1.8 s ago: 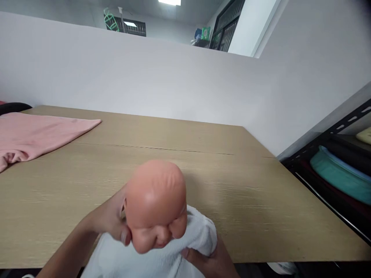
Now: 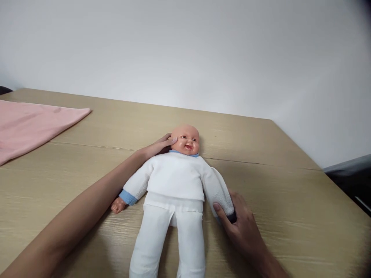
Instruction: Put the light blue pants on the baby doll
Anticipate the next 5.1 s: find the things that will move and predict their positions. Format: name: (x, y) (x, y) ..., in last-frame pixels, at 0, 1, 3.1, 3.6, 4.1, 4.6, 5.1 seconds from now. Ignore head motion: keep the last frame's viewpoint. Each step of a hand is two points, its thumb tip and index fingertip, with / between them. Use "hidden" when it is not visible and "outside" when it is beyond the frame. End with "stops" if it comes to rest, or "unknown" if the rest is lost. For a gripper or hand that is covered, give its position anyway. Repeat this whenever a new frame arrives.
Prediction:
baby doll in white outfit: (176, 189) (174, 187) (173, 201) (176, 198) (177, 209) stops
left hand: (177, 138)/(180, 137) (177, 137)/(178, 136) outside outside/(149, 236) outside unknown
right hand: (216, 203)/(218, 192) (217, 200)/(220, 188) outside unknown

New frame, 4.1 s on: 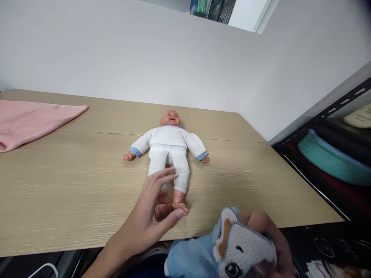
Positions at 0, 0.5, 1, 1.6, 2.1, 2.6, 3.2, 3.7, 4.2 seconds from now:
light blue pants with elephant bib: (214, 253) (184, 219) (167, 218) (166, 224) (146, 229) (144, 215) (167, 212) (160, 218) (162, 223)
left hand: (180, 207)/(178, 176) (175, 182)/(173, 178) (157, 182)/(154, 173) (145, 191)/(152, 198) (131, 179)/(137, 178) (153, 184)/(159, 172) (150, 217)/(158, 195) (146, 206)/(162, 198) (141, 215)/(158, 209)
right hand: (268, 272)/(259, 251) (201, 205)/(199, 177) (196, 190)/(196, 163) (188, 193)/(194, 186) (204, 194)/(202, 181) unknown

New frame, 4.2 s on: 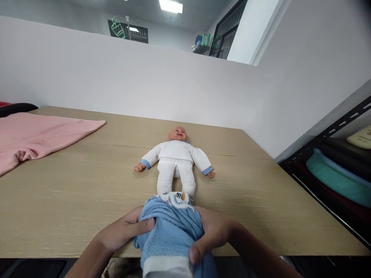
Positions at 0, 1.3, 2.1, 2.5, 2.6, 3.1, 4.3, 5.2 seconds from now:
light blue pants with elephant bib: (172, 232) (175, 226) (174, 213) (178, 204) (179, 200) (178, 205) (183, 204) (188, 198)
left hand: (153, 222)/(166, 220) (155, 226)/(163, 210) (156, 211)/(159, 198) (156, 202)/(158, 196) (155, 197)/(157, 192) (154, 190)/(157, 174) (177, 206)/(181, 200) (196, 205)/(198, 202)
right hand: (193, 276)/(158, 230) (177, 228)/(173, 220) (175, 217)/(169, 201) (172, 206)/(166, 192) (171, 211)/(165, 186) (191, 187)/(182, 180) (202, 203)/(196, 206) (200, 200)/(198, 189)

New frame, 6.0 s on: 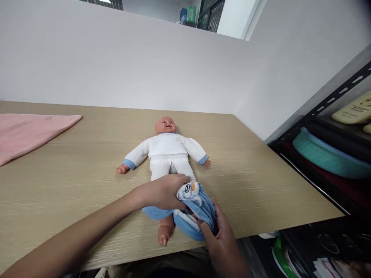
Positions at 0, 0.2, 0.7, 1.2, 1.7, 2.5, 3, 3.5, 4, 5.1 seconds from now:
light blue pants with elephant bib: (188, 210) (191, 212) (191, 209) (187, 200) (181, 190) (180, 181) (175, 177) (174, 171) (171, 164) (172, 166)
left hand: (184, 207)/(187, 194) (183, 209)/(185, 198) (188, 206)/(190, 191) (182, 205)/(187, 196) (197, 191)/(187, 187) (181, 178)/(167, 169) (152, 156)/(150, 158) (156, 151)/(153, 156) (157, 139)/(156, 144) (150, 149)/(152, 152)
right hand: (200, 216)/(200, 199) (201, 223)/(204, 208) (199, 218)/(202, 200) (201, 208)/(203, 195) (206, 194)/(201, 182) (188, 155)/(188, 157) (188, 148)/(188, 151) (185, 149)/(184, 151) (182, 142)/(180, 145) (195, 148)/(194, 150)

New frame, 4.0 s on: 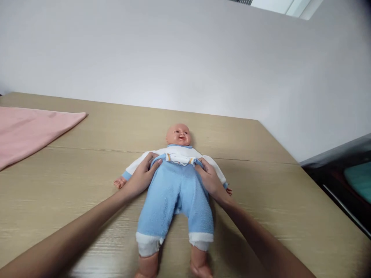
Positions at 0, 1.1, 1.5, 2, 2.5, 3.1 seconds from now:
baby doll in white outfit: (180, 166) (180, 168) (176, 168) (173, 164) (176, 169) (170, 172)
light blue pants with elephant bib: (177, 193) (178, 199) (174, 196) (172, 195) (172, 197) (168, 199)
left hand: (163, 159)/(161, 163) (152, 174)/(155, 174) (154, 165)/(153, 168) (146, 161)/(148, 162) (146, 168)/(146, 169) (131, 175)/(131, 172)
right hand: (193, 163)/(191, 165) (211, 175)/(208, 176) (194, 162)/(194, 166) (185, 158)/(185, 152) (144, 164)/(132, 161) (156, 151)/(142, 149)

